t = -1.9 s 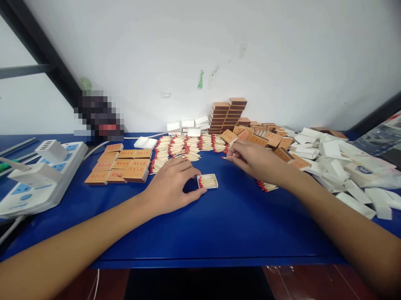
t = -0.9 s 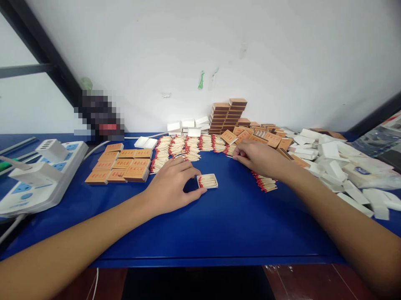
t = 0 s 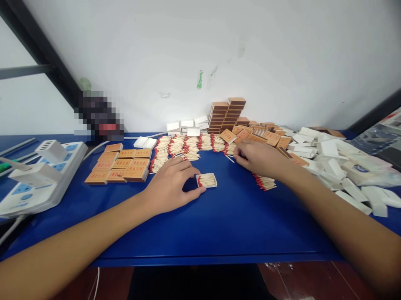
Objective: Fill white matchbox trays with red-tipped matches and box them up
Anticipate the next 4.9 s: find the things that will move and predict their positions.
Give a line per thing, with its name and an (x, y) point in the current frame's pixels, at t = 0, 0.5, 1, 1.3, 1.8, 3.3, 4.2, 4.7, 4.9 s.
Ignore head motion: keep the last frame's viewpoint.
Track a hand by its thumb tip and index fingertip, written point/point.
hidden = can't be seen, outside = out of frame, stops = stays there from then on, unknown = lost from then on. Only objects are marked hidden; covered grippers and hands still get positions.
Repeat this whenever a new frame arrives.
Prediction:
pinch of red-tipped matches: (232, 157) (228, 158) (205, 179) hidden hidden hidden hidden hidden hidden
pinch of red-tipped matches: hidden hidden hidden hidden hidden (230, 153) (204, 179) hidden hidden
right hand: (236, 154)/(240, 159) (229, 157)/(235, 160) (209, 175)/(211, 179) (227, 156)/(226, 159) (235, 155)/(237, 158) (234, 152)/(235, 156) (211, 181)/(213, 185) (236, 152)/(237, 156) (235, 152)/(235, 155)

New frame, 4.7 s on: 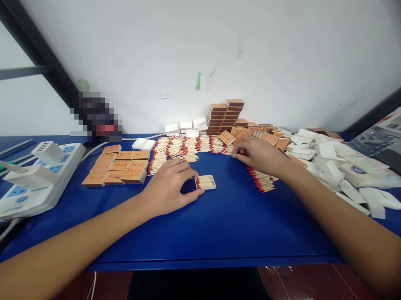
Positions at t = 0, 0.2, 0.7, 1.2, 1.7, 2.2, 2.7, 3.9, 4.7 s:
pinch of red-tipped matches: hidden hidden (229, 156) (230, 159) (205, 181) hidden hidden hidden hidden
pinch of red-tipped matches: hidden hidden hidden hidden hidden (228, 155) (225, 158) (204, 181) (205, 181)
right hand: (235, 153)/(236, 157) (234, 153)/(234, 157) (234, 155)/(236, 160) (235, 157)/(237, 162) (211, 182)/(212, 185) (232, 155)/(235, 158) (230, 157)/(233, 161) (207, 183)/(209, 186) (210, 178)/(213, 181)

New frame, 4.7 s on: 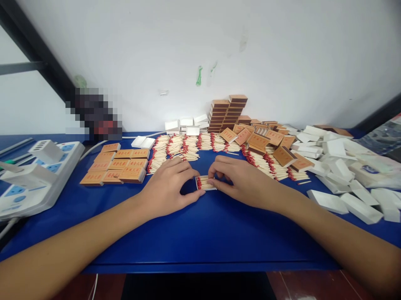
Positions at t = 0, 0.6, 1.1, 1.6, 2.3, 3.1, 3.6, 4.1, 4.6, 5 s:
orange matchbox sleeve: (229, 135) (229, 135) (229, 135) (229, 135) (229, 135) (229, 135) (229, 135) (229, 135) (230, 130) (221, 178)
pinch of red-tipped matches: hidden hidden (229, 153) (229, 152) (212, 171) (206, 181) (206, 183) hidden hidden hidden
left hand: (204, 190)/(199, 180) (204, 189)/(199, 180) (204, 189)/(199, 180) (204, 190)/(199, 180) (205, 190)/(199, 179) (204, 191)/(199, 180) (204, 191)/(200, 180) (204, 191)/(199, 180) (203, 189)/(198, 180) (199, 183)/(194, 173)
right hand: (210, 178)/(214, 181) (234, 153)/(235, 156) (230, 152)/(228, 153) (229, 152)/(230, 156) (214, 168)/(219, 172) (212, 180)/(215, 184) (208, 176)/(211, 177) (239, 134)/(246, 130) (231, 137)/(236, 136) (224, 173)/(235, 170)

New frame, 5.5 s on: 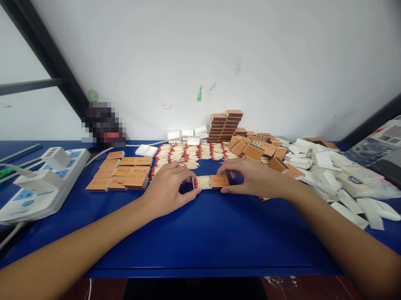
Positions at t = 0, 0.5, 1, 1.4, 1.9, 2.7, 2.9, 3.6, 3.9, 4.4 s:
orange matchbox sleeve: (219, 181) (215, 177) (204, 191) (185, 155) (145, 142) (150, 140) (149, 131) (132, 151) stops
empty white matchbox tray: (142, 150) (142, 150) (142, 150) (142, 150) (142, 150) (139, 148) (139, 140) stops
empty white matchbox tray: (151, 151) (151, 151) (151, 151) (151, 151) (151, 151) (148, 146) (148, 144) (150, 136) stops
left hand: (199, 188)/(195, 182) (201, 187)/(200, 176) (207, 213)/(200, 184) (176, 163)/(174, 153) (146, 145)/(141, 146) (151, 144)/(142, 148) (152, 138)/(144, 140) (127, 154)/(126, 151) (135, 147)/(122, 149) (145, 156)/(128, 156)
right hand: (222, 189)/(221, 180) (217, 186)/(214, 175) (206, 202)/(199, 184) (215, 173)/(211, 163) (219, 164)/(218, 165) (219, 164)/(219, 167) (219, 163)/(219, 167) (219, 165)/(219, 169) stops

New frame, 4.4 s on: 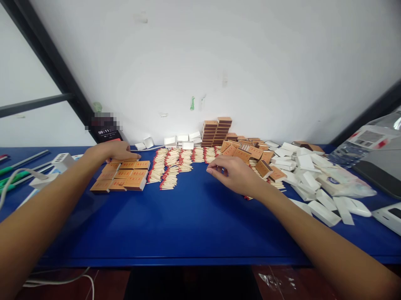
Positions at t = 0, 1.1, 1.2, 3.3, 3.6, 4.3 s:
left hand: (144, 160)/(128, 160) (150, 164)/(142, 155) (151, 163)/(143, 155) (141, 154)/(129, 147) unknown

